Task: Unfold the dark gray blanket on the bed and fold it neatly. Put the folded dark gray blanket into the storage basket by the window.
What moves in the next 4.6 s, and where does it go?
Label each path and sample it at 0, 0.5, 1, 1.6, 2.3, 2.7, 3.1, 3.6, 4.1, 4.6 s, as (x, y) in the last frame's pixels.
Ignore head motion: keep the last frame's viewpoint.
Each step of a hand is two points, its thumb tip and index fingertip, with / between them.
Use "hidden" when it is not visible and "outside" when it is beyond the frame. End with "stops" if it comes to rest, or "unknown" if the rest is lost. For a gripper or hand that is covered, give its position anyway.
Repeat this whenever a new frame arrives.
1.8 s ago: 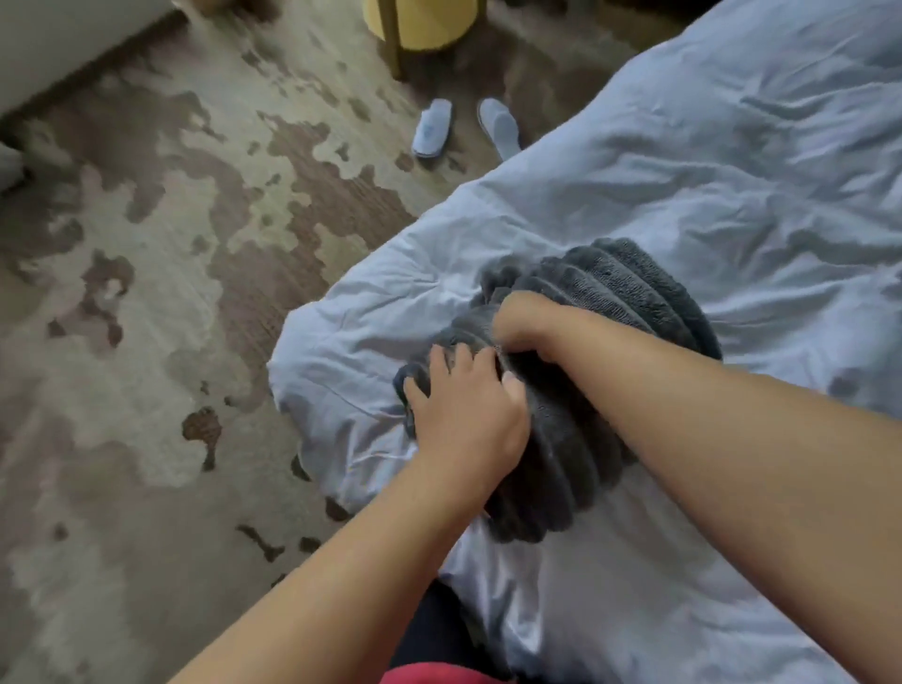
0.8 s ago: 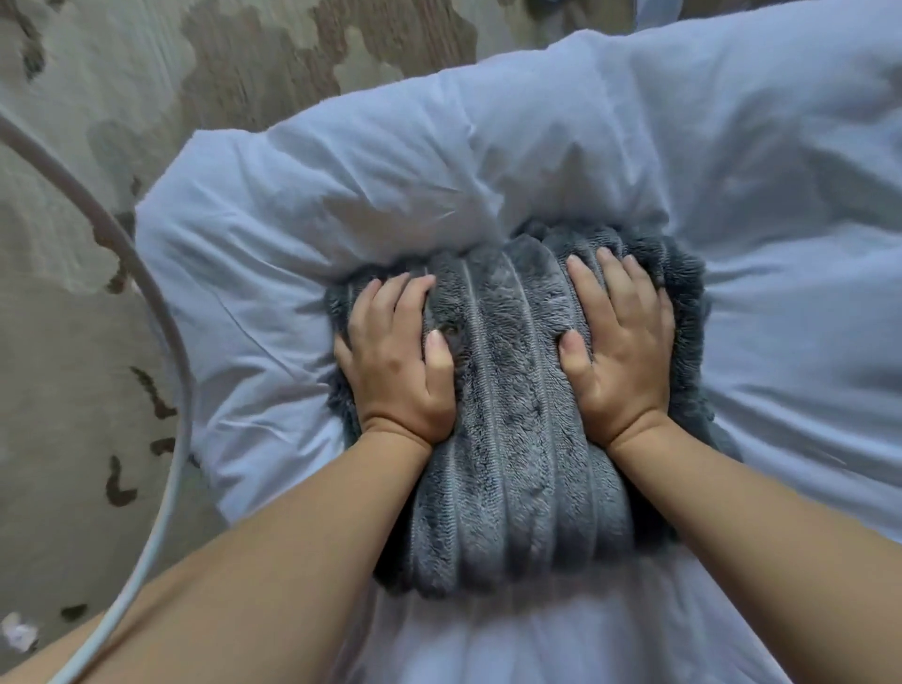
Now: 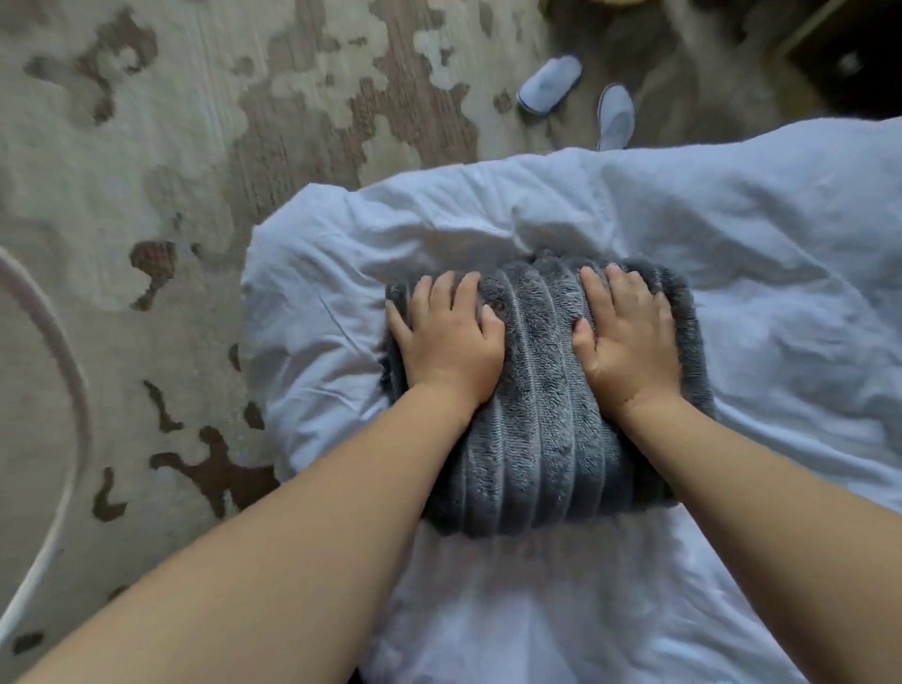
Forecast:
dark gray ribbed blanket: (547, 395) (543, 381) (522, 354) (525, 339) (528, 370) (528, 359) (553, 378) (552, 372) (550, 357) (319, 273)
left hand: (483, 304)/(471, 267) (532, 346)/(509, 284) (508, 331)/(488, 288) (502, 286)/(485, 246) (455, 302)/(433, 278) (460, 305)/(433, 280) (484, 321)/(444, 255) (495, 314)/(455, 325) (476, 264)/(480, 278) (4, 2)/(145, 27)
right hand: (579, 319)/(587, 268) (544, 300)/(549, 251) (519, 297)/(524, 260) (523, 249)/(521, 230) (603, 288)/(609, 263) (596, 288)/(601, 266) (635, 299)/(669, 274) (658, 311)/(618, 345) (680, 305)/(629, 335) (661, 234)/(568, 262)

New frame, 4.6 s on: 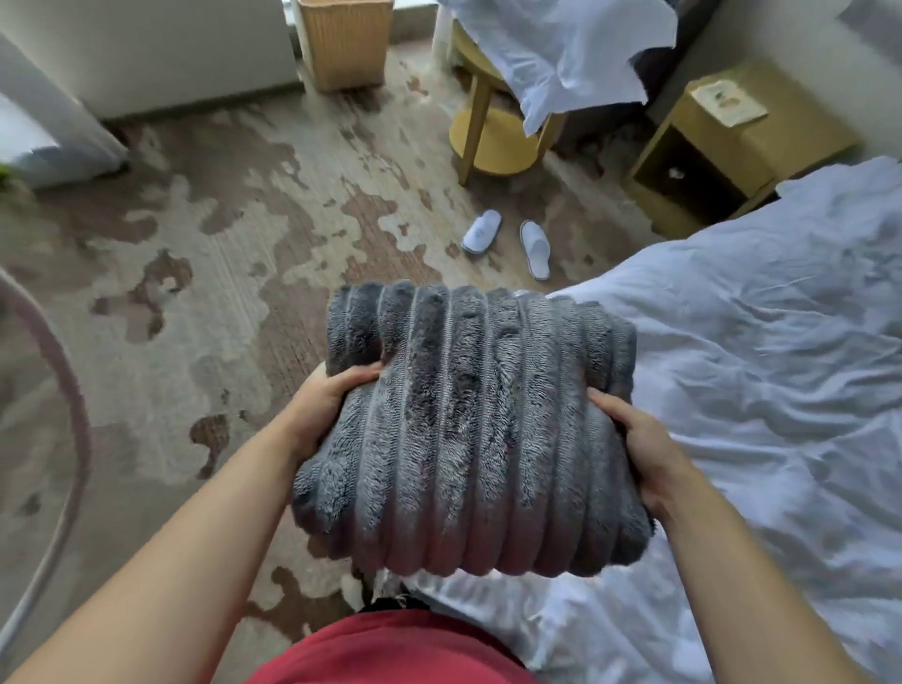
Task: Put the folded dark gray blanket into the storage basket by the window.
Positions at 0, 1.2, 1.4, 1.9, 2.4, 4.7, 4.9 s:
dark gray ribbed blanket: (476, 430) (265, 161) (281, 83) outside outside outside (347, 3)
left hand: (380, 377)/(394, 361) (189, 99)/(197, 110) (210, 25)/(216, 46) outside outside outside outside/(317, 7)
right hand: (580, 395)/(553, 401) (337, 121)/(333, 145) (346, 49)/(336, 75) outside outside outside (371, 4)/outside

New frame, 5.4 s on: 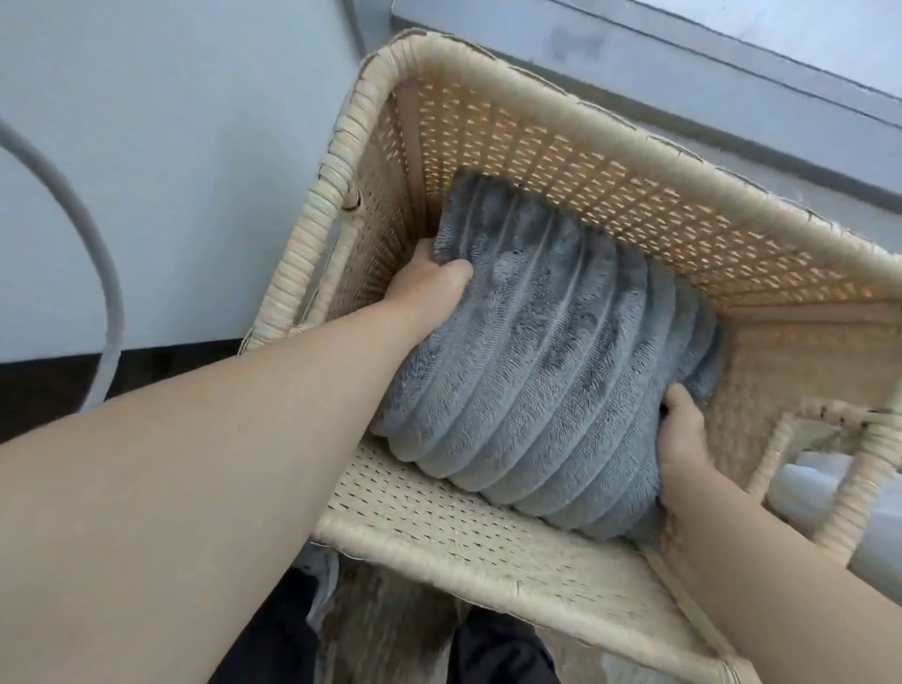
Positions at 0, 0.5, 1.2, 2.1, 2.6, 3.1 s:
dark gray ribbed blanket: (550, 360) (578, 362) (536, 336) (549, 364) (519, 360) (533, 366)
left hand: (472, 264)/(461, 243) (478, 306)/(430, 260) (463, 309)/(429, 305) (521, 247)/(494, 205) (486, 251)/(461, 227) (495, 244)/(465, 217)
right hand: (652, 386)/(634, 397) (663, 420)/(707, 446) (563, 373)/(582, 385) (634, 315)/(690, 299) (580, 294)/(614, 292) (613, 290)/(649, 291)

